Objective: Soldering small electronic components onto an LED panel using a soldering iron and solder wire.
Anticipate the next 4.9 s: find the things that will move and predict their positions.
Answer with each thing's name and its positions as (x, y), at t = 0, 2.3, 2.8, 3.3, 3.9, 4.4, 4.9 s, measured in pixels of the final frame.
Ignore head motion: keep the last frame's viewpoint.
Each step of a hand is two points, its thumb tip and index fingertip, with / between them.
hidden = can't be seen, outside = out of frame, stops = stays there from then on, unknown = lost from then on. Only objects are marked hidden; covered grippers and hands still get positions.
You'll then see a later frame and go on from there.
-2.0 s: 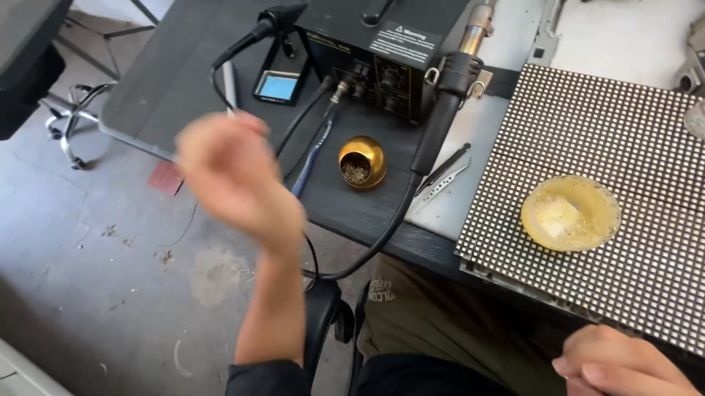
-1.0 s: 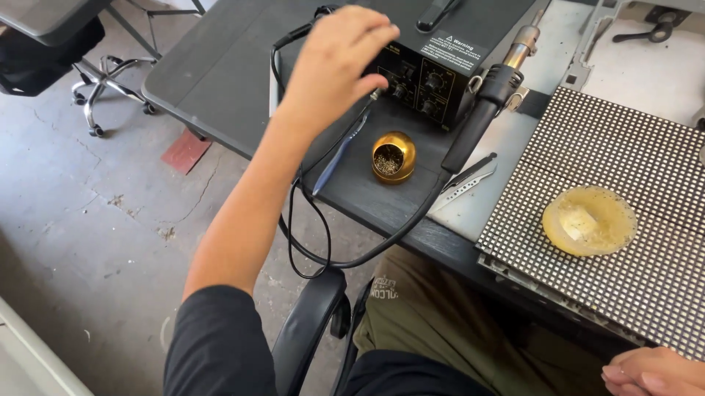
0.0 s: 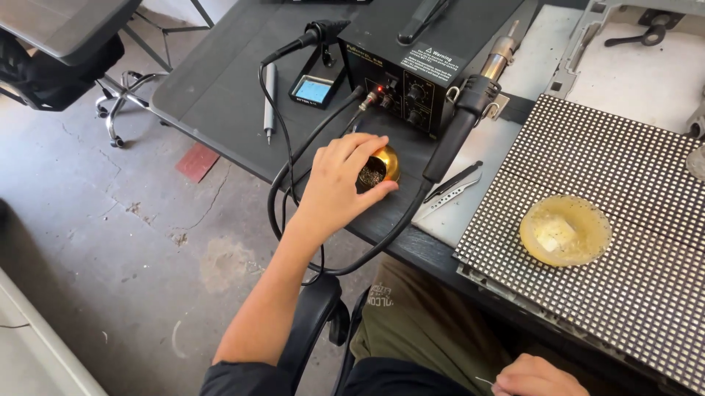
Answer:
black soldering iron: (305, 40) (291, 200) (301, 189) (321, 166) (329, 167) (330, 192) (328, 190)
left hand: (394, 184)/(384, 141) (254, 200)/(279, 193) (277, 169)/(299, 183) (301, 153)/(305, 146) (304, 141)/(324, 160) (319, 161)/(332, 178) (324, 155)/(336, 173)
right hand: outside/(494, 379) (505, 208)/(489, 164) (377, 170)/(351, 153) (380, 167)/(356, 142) (377, 171)/(356, 149) (377, 174)/(363, 148) (378, 171)/(363, 148)

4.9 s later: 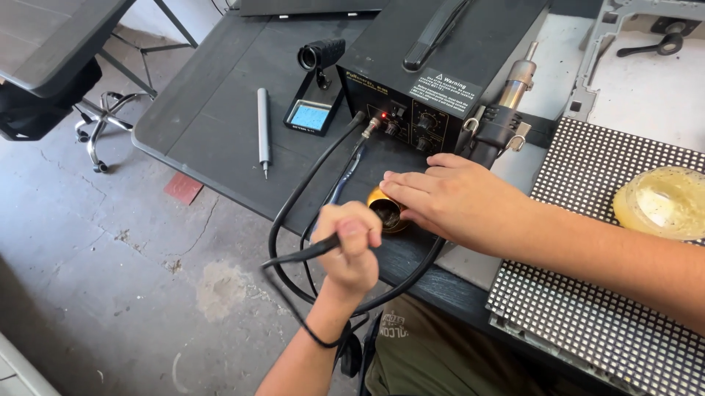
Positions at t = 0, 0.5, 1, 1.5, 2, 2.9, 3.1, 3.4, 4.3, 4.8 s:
black soldering iron: (347, 236) (357, 234) (354, 227) (352, 230) (344, 234) (326, 236) (352, 239) (343, 249) (354, 236) (358, 253)
left hand: (351, 216)/(363, 230) (359, 216)/(369, 233) (356, 210)/(369, 225) (352, 214)/(360, 227) (343, 213)/(355, 228) (324, 224)/(343, 228) (353, 225)/(365, 234) (345, 233)/(359, 245) (355, 218)/(369, 239) (371, 233)/(381, 254)

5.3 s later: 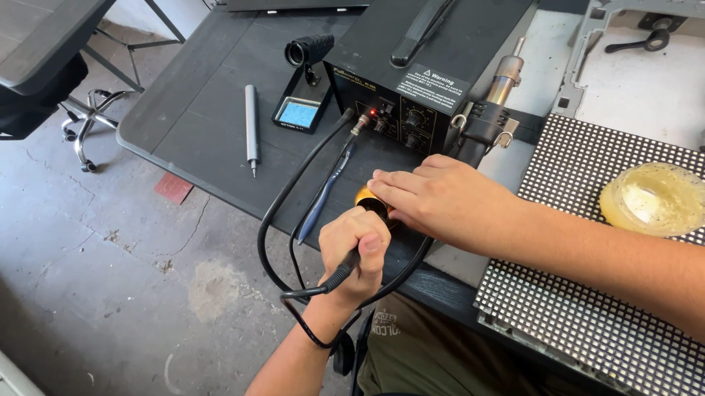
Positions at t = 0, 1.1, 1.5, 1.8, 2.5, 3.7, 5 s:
black soldering iron: (358, 251) (355, 242) (327, 256) (342, 237) (342, 238) (343, 236) (335, 241)
left hand: (374, 233)/(378, 246) (363, 224)/(374, 243) (336, 236)/(352, 256) (348, 218)/(362, 239) (347, 218)/(359, 241) (347, 215)/(362, 237) (339, 218)/(352, 238)

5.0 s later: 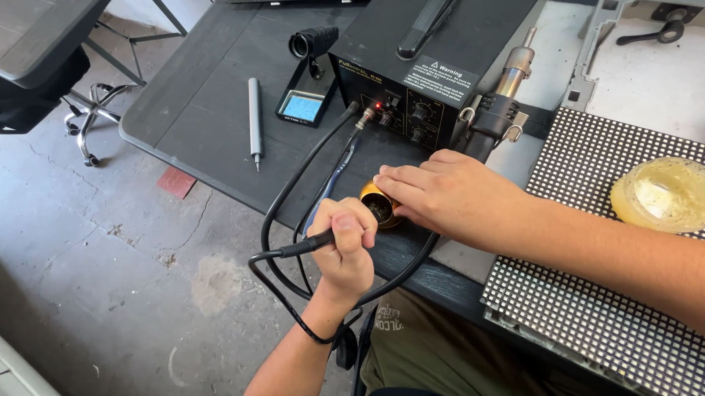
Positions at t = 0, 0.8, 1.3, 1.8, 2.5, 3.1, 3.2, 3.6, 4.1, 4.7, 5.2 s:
black soldering iron: (342, 234) (345, 228) (334, 250) (329, 256) (335, 232) (348, 228) (349, 224) (317, 263) (331, 251) (341, 282) (349, 277)
left hand: (346, 211)/(359, 231) (348, 208)/(363, 233) (336, 230)/(349, 247) (329, 241)/(346, 256) (337, 212)/(352, 233) (353, 205)/(368, 228) (355, 203)/(369, 226) (324, 239)/(345, 269) (335, 232)/(352, 250) (342, 276)/(355, 289) (354, 270)/(365, 274)

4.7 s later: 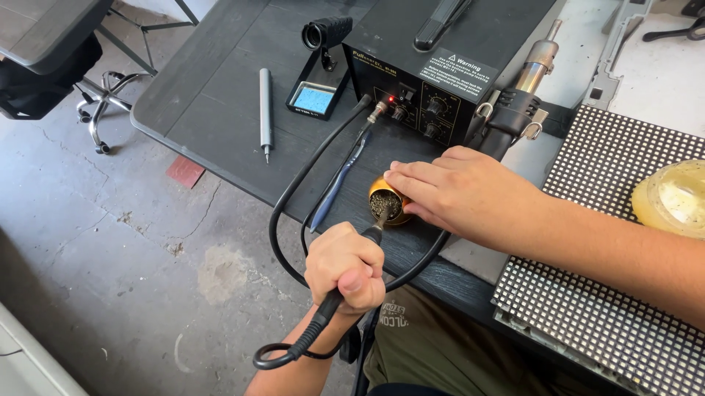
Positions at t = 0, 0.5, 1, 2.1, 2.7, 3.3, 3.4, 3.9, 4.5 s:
black soldering iron: (348, 275) (356, 271) (361, 245) (320, 253) (339, 269) (350, 247) (348, 243) (328, 258) (332, 254)
left hand: (350, 269)/(361, 283) (362, 264)/(372, 268) (370, 226)/(382, 248) (320, 229)/(340, 246) (339, 259)/(361, 269) (350, 229)/(371, 253) (350, 222)/(370, 246) (332, 240)/(355, 260) (336, 236)/(356, 258)

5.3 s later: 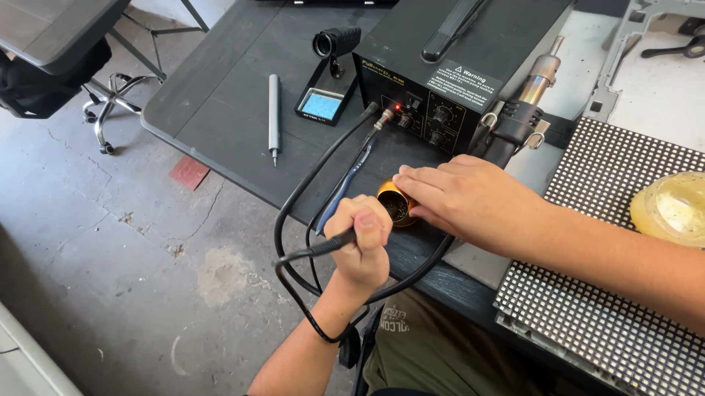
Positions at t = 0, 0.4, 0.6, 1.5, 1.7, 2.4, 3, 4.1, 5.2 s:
black soldering iron: (361, 233) (319, 257) (314, 270) (336, 256) (339, 250) (352, 237) (343, 244) (335, 261) (356, 232)
left hand: (366, 210)/(377, 230) (313, 239)/(336, 257) (314, 249)/(337, 266) (335, 238)/(358, 252) (338, 230)/(363, 255) (355, 214)/(372, 236) (350, 222)/(366, 243) (328, 251)/(353, 274) (361, 213)/(372, 233)

